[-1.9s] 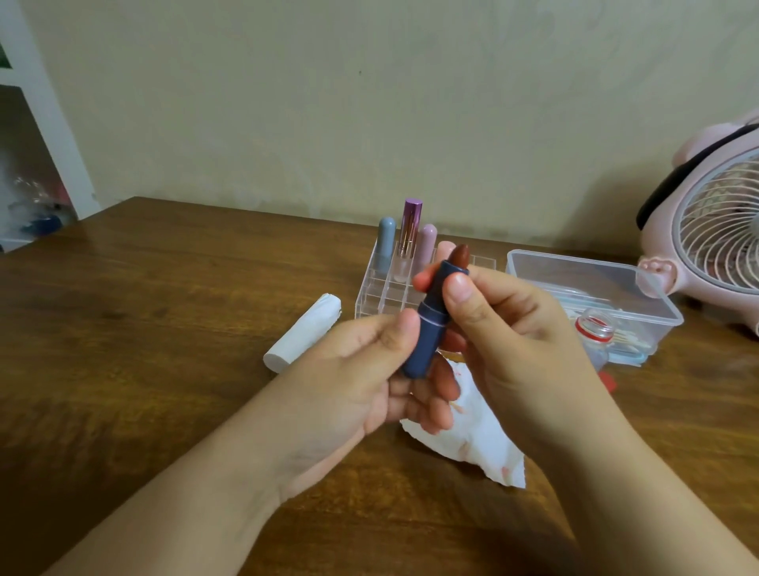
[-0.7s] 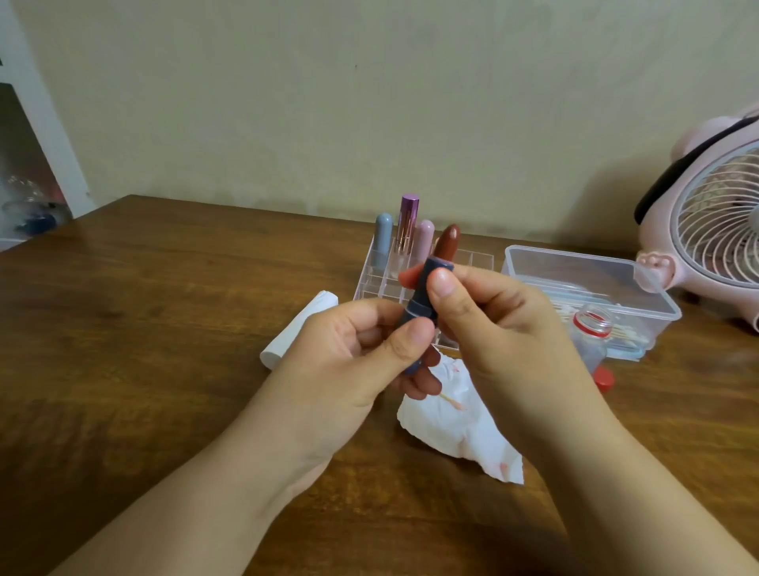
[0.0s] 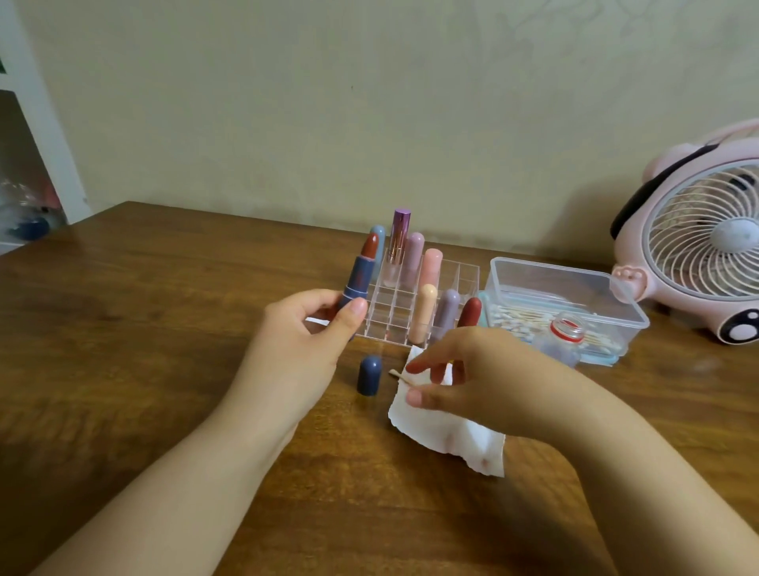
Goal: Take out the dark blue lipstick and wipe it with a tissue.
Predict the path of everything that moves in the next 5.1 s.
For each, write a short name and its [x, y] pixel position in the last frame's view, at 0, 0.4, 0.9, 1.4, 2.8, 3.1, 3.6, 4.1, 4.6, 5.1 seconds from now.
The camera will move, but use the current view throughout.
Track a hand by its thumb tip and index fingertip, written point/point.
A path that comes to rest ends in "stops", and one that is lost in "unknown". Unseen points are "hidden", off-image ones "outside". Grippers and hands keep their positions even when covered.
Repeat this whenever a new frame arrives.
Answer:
dark blue lipstick: [358, 283] [367, 287] [374, 297] [400, 318] [436, 335] [437, 343] [453, 330] [454, 333] [450, 335] [446, 329]
stained white tissue: [448, 428] [417, 372] [420, 382] [472, 380] [490, 381] [488, 391] [488, 372] [499, 374] [488, 379] [482, 374]
left hand: [364, 293]/[361, 293] [371, 296]/[367, 300] [381, 308]/[375, 310] [408, 329]/[410, 330] [443, 356]/[456, 354] [459, 368]/[454, 362] [443, 352]/[451, 362] [443, 345]/[460, 372] [441, 340]/[456, 372] [430, 335]/[446, 353]
right hand: [394, 390]/[389, 361] [410, 378]/[404, 373] [428, 361]/[422, 370] [456, 349]/[445, 338] [447, 314]/[406, 339] [446, 319]/[406, 341] [474, 309]/[420, 323] [466, 305]/[422, 323] [460, 314]/[417, 325] [458, 319]/[419, 330]

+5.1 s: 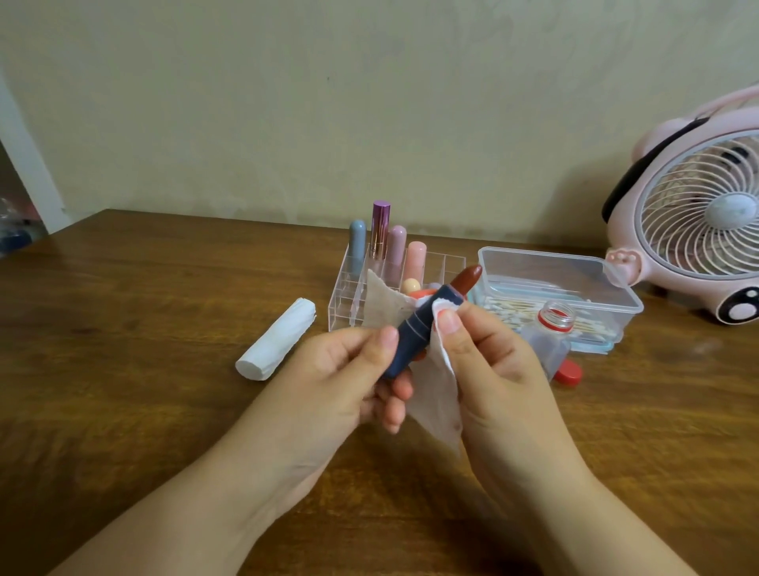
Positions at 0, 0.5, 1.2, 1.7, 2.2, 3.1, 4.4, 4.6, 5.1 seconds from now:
dark blue lipstick: [421, 325] [417, 321] [407, 322] [353, 302] [335, 333] [346, 345] stops
dark blue lipstick cap: [349, 379] [349, 379] [349, 379] [349, 379] [349, 379] [351, 374] [398, 357] [410, 354] [406, 361]
stained white tissue: [433, 380] [425, 381] [416, 378] [440, 371] [439, 410] [442, 423] [426, 420] [438, 411] [432, 421]
left hand: [402, 333]/[425, 350] [402, 339]/[418, 338] [417, 361]/[406, 331] [372, 327]/[366, 304] [342, 349]/[339, 338] [381, 364]/[369, 349] [397, 368]/[414, 340] [395, 338]/[402, 322] [397, 349]/[406, 341]
right hand: [430, 315]/[390, 328] [424, 315]/[390, 333] [408, 320]/[386, 330] [431, 316]/[426, 329] [425, 343]/[422, 353] [413, 361]/[423, 373] [417, 349]/[401, 386] [419, 347]/[411, 371] [407, 353]/[404, 374]

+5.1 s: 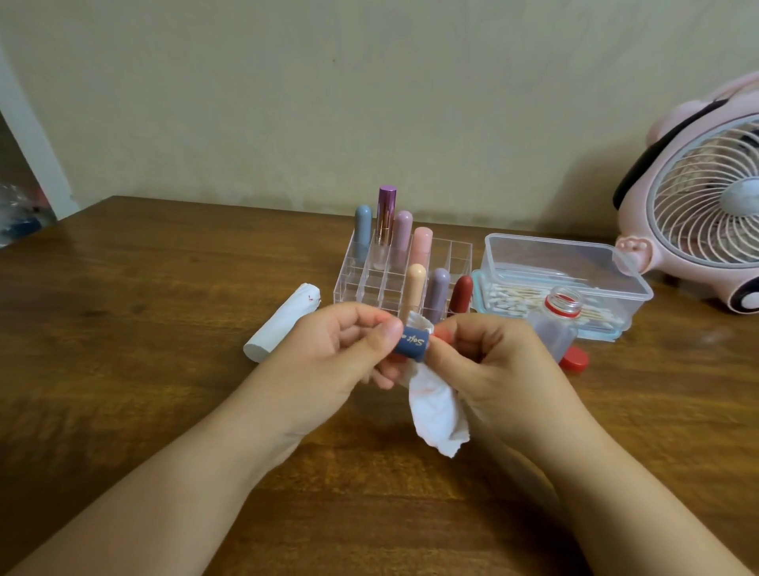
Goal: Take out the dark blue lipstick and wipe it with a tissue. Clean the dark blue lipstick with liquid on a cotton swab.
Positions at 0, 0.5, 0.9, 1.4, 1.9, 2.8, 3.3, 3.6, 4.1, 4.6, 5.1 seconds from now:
dark blue lipstick cap: [410, 342] [372, 346] [385, 360] stops
stained white tissue: [436, 404] [478, 368] [458, 394] [468, 401] stops
fresh cotton swab: hidden hidden hidden hidden hidden hidden [632, 228] [634, 263] [617, 295] [602, 306] [624, 290]
small clear bottle with red neck ring: [555, 323] [555, 323] [555, 323] [555, 323] [555, 323] [555, 323] [555, 323] [605, 330] [606, 306] [580, 306] [585, 328]
left hand: [402, 331]/[411, 325] [375, 341]/[391, 302] [394, 359]/[393, 333] [408, 374]/[403, 334] [503, 304]/[509, 274] [521, 248]/[522, 241] [554, 330]/[534, 281] [585, 349]/[539, 289] [547, 323]/[554, 268] [529, 319]/[545, 265] [576, 335]/[558, 282]
right hand: [411, 336]/[409, 357] [467, 314]/[459, 310] [448, 310]/[434, 292] [552, 394]/[554, 396] [636, 257]/[622, 251] [573, 275]/[570, 276] [638, 214]/[623, 225] [628, 259]/[616, 263] [613, 293]/[607, 294] [597, 312]/[592, 306] [628, 293]/[631, 295]

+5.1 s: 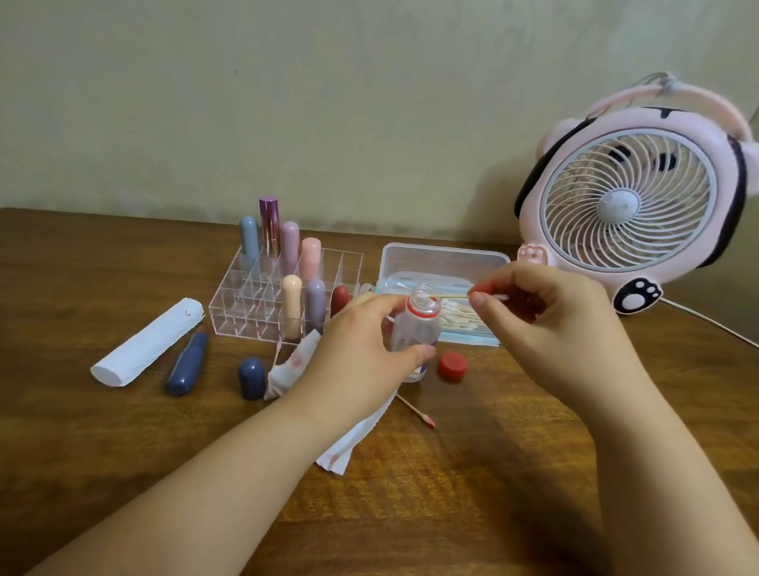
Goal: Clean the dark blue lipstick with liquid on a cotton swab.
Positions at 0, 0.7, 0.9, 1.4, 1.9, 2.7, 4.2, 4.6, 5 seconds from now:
dark blue lipstick: [189, 362] [184, 355] [183, 353] [179, 348] [171, 270] [191, 286] [199, 297] [204, 299] [211, 303]
fresh cotton swab: [463, 296] [377, 288] [315, 305] [294, 305] [286, 274] [261, 271] [279, 271] [274, 278] [271, 279]
small clear bottle with red neck ring: [414, 335] [373, 373] [373, 373] [373, 373] hidden hidden hidden hidden hidden
left hand: [435, 342]/[423, 290] [299, 273]/[305, 251] [231, 331]/[247, 315] [211, 339]/[169, 360] [174, 286]/[203, 277] [200, 312]/[238, 296] [198, 322]/[251, 324] [211, 336]/[253, 311] [212, 338]/[257, 313]
right hand: [469, 299]/[466, 301] [389, 285]/[377, 289] [326, 296]/[310, 302] [306, 312]/[281, 298] [304, 280]/[275, 281] [262, 277]/[256, 278] [277, 276]/[263, 272] [271, 282]/[259, 293] [270, 286]/[254, 296]

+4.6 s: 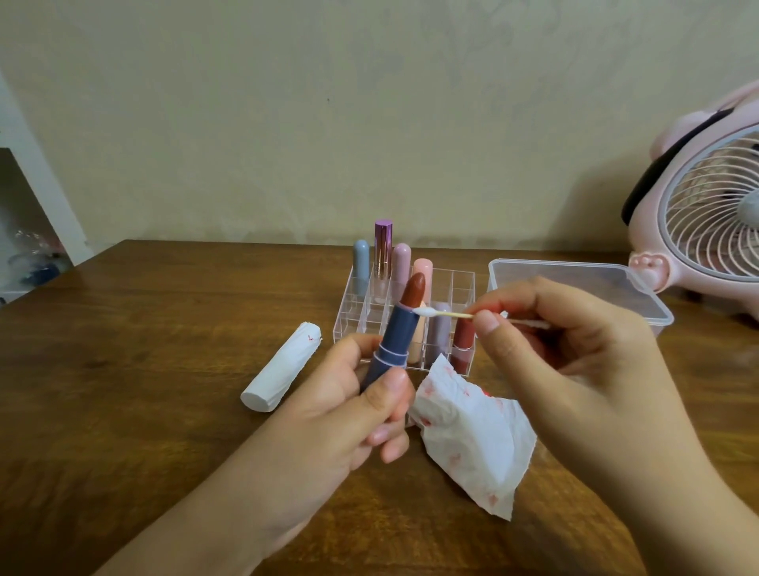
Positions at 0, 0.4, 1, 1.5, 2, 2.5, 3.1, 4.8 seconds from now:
fresh cotton swab: [477, 317] [475, 318] [483, 315] [488, 318] [488, 316] [485, 314] [484, 318] [456, 341]
left hand: [417, 379]/[424, 345] [410, 379]/[425, 347] [398, 363]/[440, 364] [411, 375]/[425, 357] [410, 373]/[435, 364] [396, 362]/[439, 358] [407, 371]/[423, 348] [382, 360]/[420, 385]
right hand: [470, 321]/[464, 333] [471, 325]/[460, 337] [478, 321]/[464, 316] [485, 323]/[474, 338] [485, 317]/[471, 313] [481, 319]/[467, 311] [480, 321]/[470, 338] [462, 341]/[442, 344]

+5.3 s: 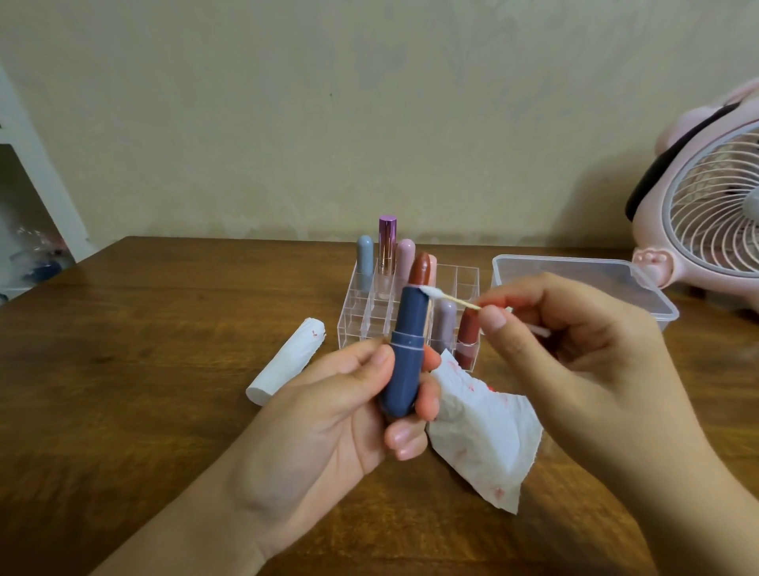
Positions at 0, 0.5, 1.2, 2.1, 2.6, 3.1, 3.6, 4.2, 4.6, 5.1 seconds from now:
fresh cotton swab: [480, 309] [479, 330] [470, 335] [482, 305] [467, 330] [461, 331] [477, 306] [464, 330] [462, 331] [473, 313]
left hand: [410, 354]/[448, 361] [409, 359]/[448, 363] [413, 359]/[445, 347] [407, 356]/[460, 369] [423, 342]/[439, 355] [407, 355]/[445, 346] [410, 355]/[453, 370] [415, 358]/[426, 344] [404, 352]/[443, 353] [431, 350]/[444, 368]
right hand: [485, 320]/[464, 324] [480, 330]/[463, 345] [470, 339]/[461, 352] [483, 314]/[466, 321] [467, 333]/[453, 348] [463, 337]/[445, 344] [472, 319]/[467, 319] [467, 337]/[454, 349] [469, 335]/[451, 347] [477, 321]/[460, 337]

